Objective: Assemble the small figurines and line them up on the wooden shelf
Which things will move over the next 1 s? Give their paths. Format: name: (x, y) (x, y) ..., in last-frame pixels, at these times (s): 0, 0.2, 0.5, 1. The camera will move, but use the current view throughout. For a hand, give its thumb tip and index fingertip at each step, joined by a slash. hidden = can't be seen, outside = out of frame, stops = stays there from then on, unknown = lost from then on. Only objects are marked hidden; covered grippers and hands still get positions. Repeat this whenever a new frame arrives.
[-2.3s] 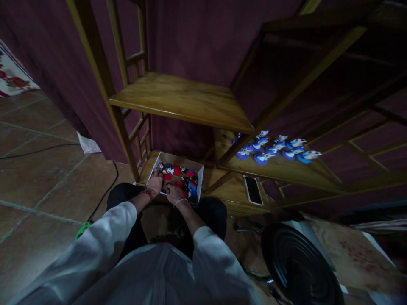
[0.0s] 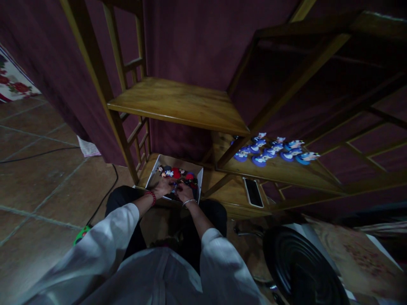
left hand: (173, 187)/(179, 181) (174, 187)/(179, 182) (177, 184)/(181, 181) (184, 181)/(188, 180)
right hand: (177, 190)/(174, 186) (177, 191)/(176, 183) (181, 191)/(180, 182) (185, 188)/(185, 183)

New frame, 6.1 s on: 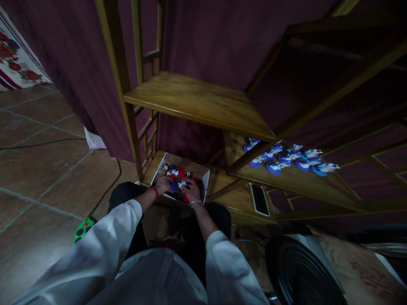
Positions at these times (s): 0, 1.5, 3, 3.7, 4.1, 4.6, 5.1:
right hand: (182, 185)/(185, 182) (177, 187)/(174, 181) stops

